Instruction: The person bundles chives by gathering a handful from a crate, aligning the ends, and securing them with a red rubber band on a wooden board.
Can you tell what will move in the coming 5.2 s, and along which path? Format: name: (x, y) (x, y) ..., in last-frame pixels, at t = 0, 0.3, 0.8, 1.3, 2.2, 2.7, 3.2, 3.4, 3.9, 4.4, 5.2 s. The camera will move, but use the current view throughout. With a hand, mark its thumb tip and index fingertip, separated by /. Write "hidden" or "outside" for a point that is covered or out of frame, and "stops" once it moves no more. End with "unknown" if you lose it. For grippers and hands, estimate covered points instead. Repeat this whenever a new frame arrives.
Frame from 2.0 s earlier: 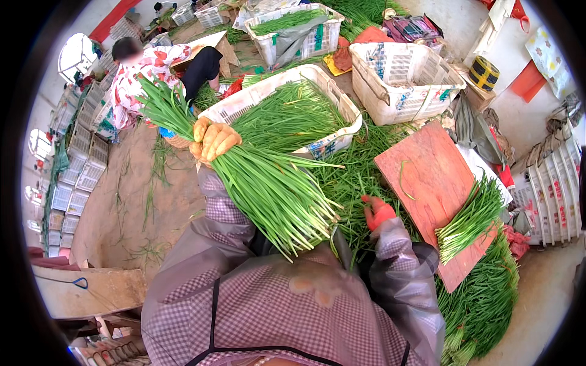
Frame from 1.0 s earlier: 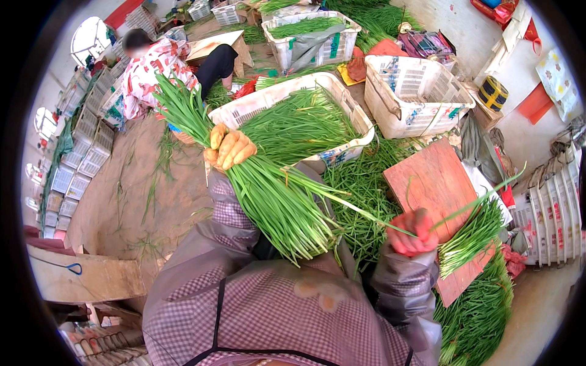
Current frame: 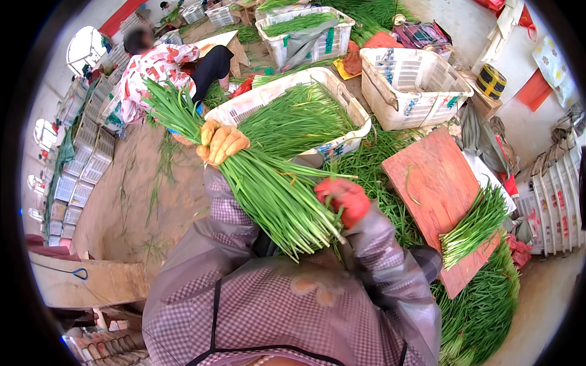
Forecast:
bunch of green chives: (244, 170) (243, 171) (244, 170) (246, 171) (254, 167) (263, 164) (267, 158) stops
left hand: (203, 155)/(206, 144) (211, 155)/(213, 146) (214, 150)/(214, 140) (214, 149)/(218, 140) (226, 146)/(231, 133) (230, 135)/(232, 124) (229, 129)/(230, 126) (229, 133)/(230, 131) (234, 131)/(234, 127) (232, 134)/(232, 135) (230, 140)/(232, 138)
right hand: (329, 189)/(321, 192) (373, 203)/(360, 199) (368, 161)/(357, 165) (303, 175)/(296, 172) (289, 159)/(286, 159) (330, 199)/(327, 196) (347, 190)/(342, 188) (375, 194)/(365, 192) (320, 198)/(312, 183) (368, 228)/(367, 217) (377, 207)/(365, 207)

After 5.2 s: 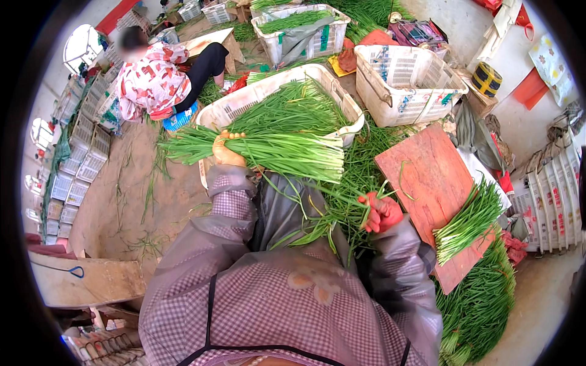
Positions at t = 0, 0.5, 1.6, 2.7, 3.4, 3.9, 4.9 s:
bunch of green chives: (258, 151) (264, 148) (270, 151) (272, 152) (275, 149) (274, 151) (262, 165)
left hand: (224, 134)/(226, 133) (231, 138)/(232, 137) (235, 145)/(236, 146) (237, 148)/(240, 147) (240, 144)/(241, 144) (242, 146)/(244, 145) (223, 133)/(226, 127)
right hand: (369, 200)/(358, 200) (291, 172)/(295, 168) (305, 168)/(303, 171) (327, 207)/(318, 193) (321, 170)/(317, 165) (327, 201)/(333, 183) (324, 213)/(318, 208)

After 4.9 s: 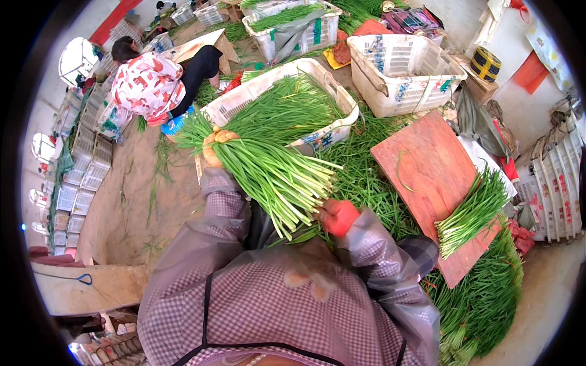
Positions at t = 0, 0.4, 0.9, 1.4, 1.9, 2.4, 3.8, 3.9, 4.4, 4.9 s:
bunch of green chives: (255, 166) (251, 163) (246, 156) (246, 156) (247, 152) (248, 150) (253, 120) (259, 115) (267, 130) (264, 220)
left hand: (213, 136)/(216, 131) (209, 134)/(210, 127) (199, 131)/(201, 123) (201, 133)/(201, 124) (202, 128)/(203, 119) (199, 127)/(199, 115) (206, 96)/(208, 96) (212, 90)/(212, 89) (242, 112)/(240, 100) (245, 245)/(261, 228)
right hand: (317, 211)/(311, 205) (314, 205)/(313, 212) (312, 226)/(305, 216) (302, 226)/(299, 221) (320, 191)/(320, 183) (332, 201)/(328, 206) (358, 194)/(359, 176) (327, 211)/(334, 179) (379, 164)/(343, 148) (347, 169)/(331, 165)

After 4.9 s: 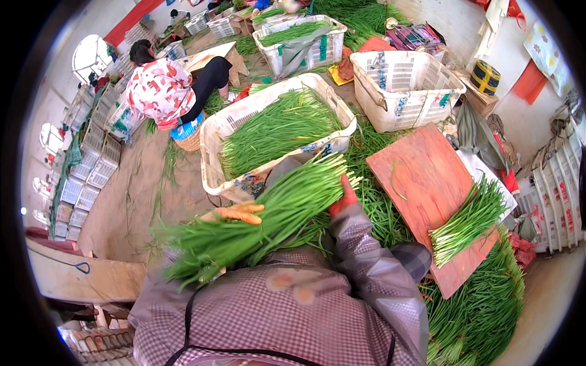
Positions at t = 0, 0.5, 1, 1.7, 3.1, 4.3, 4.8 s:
bunch of green chives: (261, 218) (285, 210) (294, 202) (304, 208) (303, 211) (434, 114) (419, 128)
left hand: (240, 238)/(257, 223) (258, 170)/(265, 154) (315, 190)/(331, 169) (317, 220)/(333, 205) (308, 221)/(334, 213) (340, 141)/(352, 156) (310, 97)/(326, 119)
right hand: (345, 175)/(330, 172) (337, 174)/(325, 162) (327, 168)/(341, 137) (330, 160)/(336, 148) (327, 173)/(324, 145) (432, 98)/(435, 88) (474, 75)/(484, 57)

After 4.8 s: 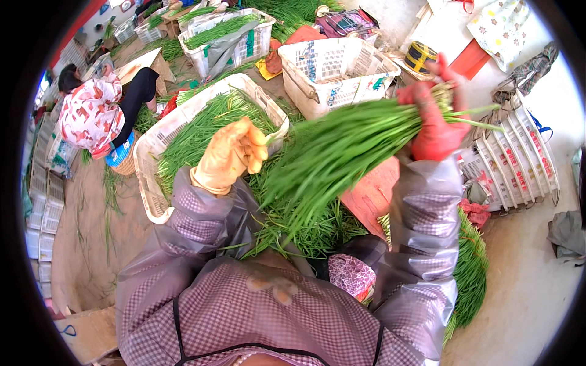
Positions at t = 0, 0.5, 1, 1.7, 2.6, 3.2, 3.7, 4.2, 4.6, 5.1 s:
bunch of green chives: (357, 142) (352, 169) (347, 171) (344, 171) (346, 171) (352, 169) (352, 171) (351, 163) (324, 124) (306, 128)
left hand: (238, 120)/(257, 141) (310, 184)/(329, 195) (314, 201)/(325, 213) (321, 229)/(323, 230) (327, 222)/(331, 221) (332, 210)/(346, 210) (332, 213)/(343, 212) (330, 213)/(335, 213) (311, 201)/(317, 193) (291, 207)/(294, 199)
right hand: (419, 84)/(432, 60) (311, 211)/(303, 194) (337, 205)/(323, 207) (350, 168)/(360, 162) (406, 133)/(403, 136) (315, 240)/(309, 244) (348, 272)/(340, 285) (396, 285)/(389, 286) (316, 213)/(336, 187) (304, 170)/(309, 159)

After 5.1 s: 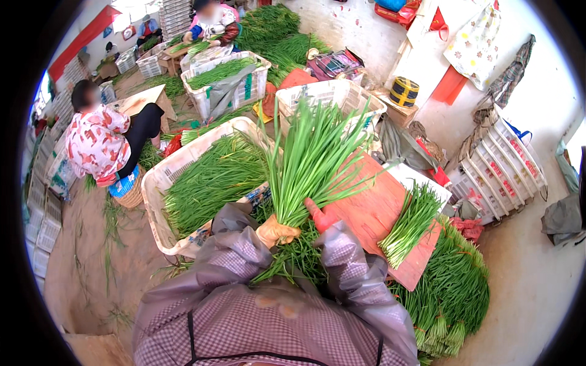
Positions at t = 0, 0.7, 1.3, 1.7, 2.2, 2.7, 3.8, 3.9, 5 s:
bunch of green chives: (307, 165) (297, 155) (304, 157) (305, 160) (304, 174) (305, 166) (351, 178) (353, 195) (334, 170)
left hand: (297, 233)/(299, 227) (298, 234)/(299, 224) (301, 235)/(302, 224) (303, 234)/(303, 227) (303, 232)/(303, 226) (305, 232)/(302, 228) (291, 205)/(295, 191) (293, 203)/(301, 190) (290, 195)/(287, 185)
right hand: (307, 201)/(309, 192) (321, 184)/(328, 156) (326, 176)/(323, 167) (324, 173)/(323, 172) (316, 190)/(315, 184) (311, 198)/(308, 190) (298, 208)/(297, 197) (319, 195)/(315, 189) (333, 190)/(340, 179)

